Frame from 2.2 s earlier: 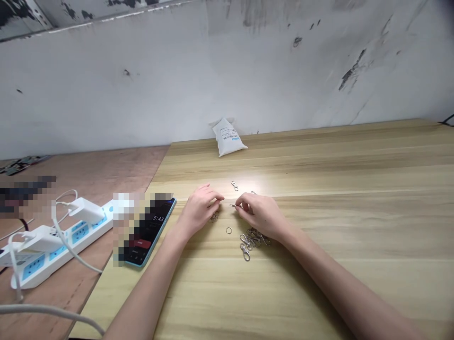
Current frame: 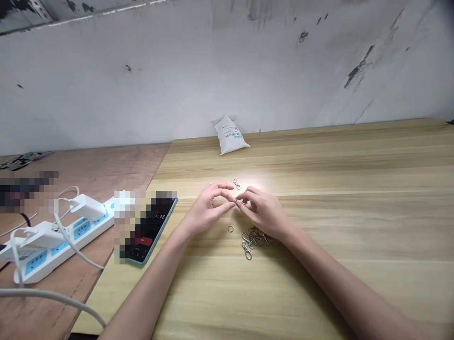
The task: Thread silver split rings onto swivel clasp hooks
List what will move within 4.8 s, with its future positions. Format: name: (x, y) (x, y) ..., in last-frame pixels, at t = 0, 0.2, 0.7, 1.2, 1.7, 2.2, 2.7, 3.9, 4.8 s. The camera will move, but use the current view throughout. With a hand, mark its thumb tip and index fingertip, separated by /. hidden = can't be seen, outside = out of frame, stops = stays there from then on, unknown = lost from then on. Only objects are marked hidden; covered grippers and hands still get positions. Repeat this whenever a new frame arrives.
silver split ring: (231, 229) (231, 229) (231, 229) (231, 229) (231, 229) (231, 229) (231, 229) (237, 226) (240, 225)
left hand: (233, 203)/(234, 205) (236, 203)/(236, 204) (239, 202)/(239, 203) (236, 203)/(237, 204) (238, 202)/(235, 196) (230, 200)/(229, 203) (223, 200)/(224, 195) (235, 228)/(237, 226) (236, 226)/(240, 229)
right hand: (239, 203)/(237, 204) (236, 205)/(232, 203) (239, 202)/(232, 204) (237, 201)/(233, 205) (236, 205)/(236, 214) (241, 202)/(240, 214) (246, 200)/(246, 208) (256, 232)/(255, 234) (251, 225)/(250, 228)

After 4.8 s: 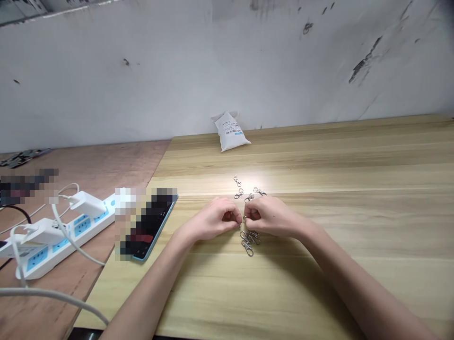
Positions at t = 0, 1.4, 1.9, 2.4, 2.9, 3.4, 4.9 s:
silver swivel clasp hook: (245, 221) (239, 198) (238, 191) stops
silver split ring: (240, 222) (236, 198) (234, 196) (235, 194) (234, 192) stops
left hand: (237, 223)/(240, 226) (238, 200)/(238, 204) (231, 196)/(234, 197) (231, 194)/(233, 195) (231, 193)/(232, 195) (231, 194)/(233, 196) (232, 191)/(231, 194)
right hand: (252, 222)/(251, 225) (241, 200)/(235, 202) (245, 191)/(236, 189) (243, 193)/(238, 194) (243, 194)/(237, 194) (243, 193)/(236, 194) (237, 199)/(235, 191)

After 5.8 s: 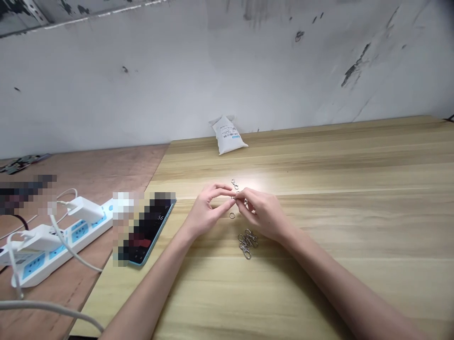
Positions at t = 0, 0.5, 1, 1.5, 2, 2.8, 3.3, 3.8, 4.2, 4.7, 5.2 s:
silver split ring: (233, 197) (230, 199) (240, 197) (245, 195) (245, 195) (245, 195) (245, 195) (245, 195) (245, 195) hidden hidden
silver swivel clasp hook: (269, 232) (269, 232) (269, 232) (264, 233) (271, 238) (266, 229) (260, 224) (258, 222) (250, 214) (241, 196) (239, 195)
silver split ring: (231, 216) (231, 216) (233, 218) (234, 220) (244, 218) (242, 211) (241, 206) (243, 207) (242, 208) (234, 199) (235, 198)
left hand: (234, 200)/(237, 196) (229, 195)/(229, 197) (250, 228)/(251, 228) (236, 219)/(237, 215) (244, 222)/(246, 220) (243, 213)/(241, 217) (236, 208)/(242, 211) (239, 209)/(243, 211) (238, 211)/(243, 213) (233, 201)/(234, 197) (234, 199)/(236, 201)
right hand: (240, 201)/(236, 202) (233, 200)/(234, 207) (246, 197)/(242, 197) (269, 236)/(274, 236) (278, 244)/(283, 243) (272, 231)/(281, 229) (265, 227)/(267, 223) (268, 227)/(268, 233) (256, 218)/(258, 223) (242, 197)/(244, 198) (241, 192)/(240, 197)

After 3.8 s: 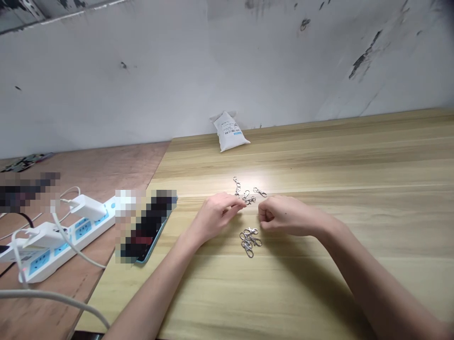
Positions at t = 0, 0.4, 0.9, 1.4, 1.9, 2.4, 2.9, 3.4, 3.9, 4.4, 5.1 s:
silver swivel clasp hook: (260, 220) (252, 212) (243, 194) (241, 193) (240, 193) (239, 194) stops
silver split ring: (245, 205) (244, 206) (236, 197) (237, 195) (238, 197) (237, 198) stops
left hand: (241, 207)/(246, 208) (240, 208)/(246, 211) (235, 199)/(236, 195) (236, 197)/(238, 198) (237, 198)/(237, 200) (237, 200)/(234, 205) (239, 201)/(233, 207) (239, 201)/(238, 203) (239, 199)/(238, 205) (239, 204)/(240, 202) (240, 203)/(239, 206)
right hand: (271, 225)/(271, 231) (259, 216)/(260, 220) (244, 195)/(246, 196) (243, 190)/(242, 195) (243, 190)/(242, 196) (241, 192)/(237, 197) (239, 197)/(237, 202) (240, 192)/(239, 197) (240, 194)/(239, 199) stops

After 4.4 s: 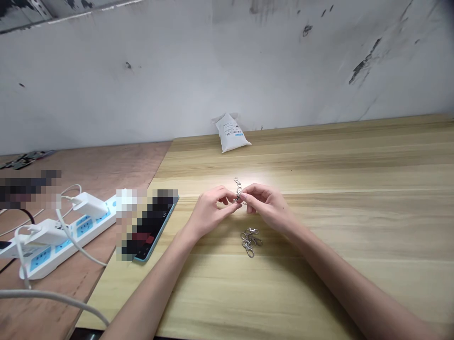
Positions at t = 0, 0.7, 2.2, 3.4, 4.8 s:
left hand: (241, 204)/(242, 203) (242, 203)/(241, 206) (242, 206)/(241, 210) (240, 206)/(241, 212) (236, 198)/(237, 198)

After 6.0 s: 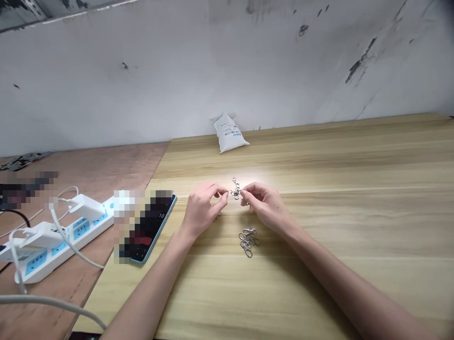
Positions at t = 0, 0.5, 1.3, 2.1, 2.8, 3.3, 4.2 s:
silver swivel clasp hook: hidden hidden hidden (246, 230) (242, 224) (242, 221) (241, 205)
silver split ring: hidden hidden (219, 213) (219, 213) (224, 206) (236, 204) (235, 200)
left hand: (226, 193)/(227, 197) (233, 200)/(233, 201) (219, 195)/(219, 196) (221, 211)/(219, 212) (221, 207)/(222, 208) (238, 207)/(239, 203) (234, 202)/(239, 201)
right hand: (240, 191)/(240, 197) (240, 191)/(239, 197) (242, 192)/(240, 197) (256, 234)/(255, 234) (253, 227)/(250, 228) (252, 226)/(253, 227) (244, 207)/(243, 208)

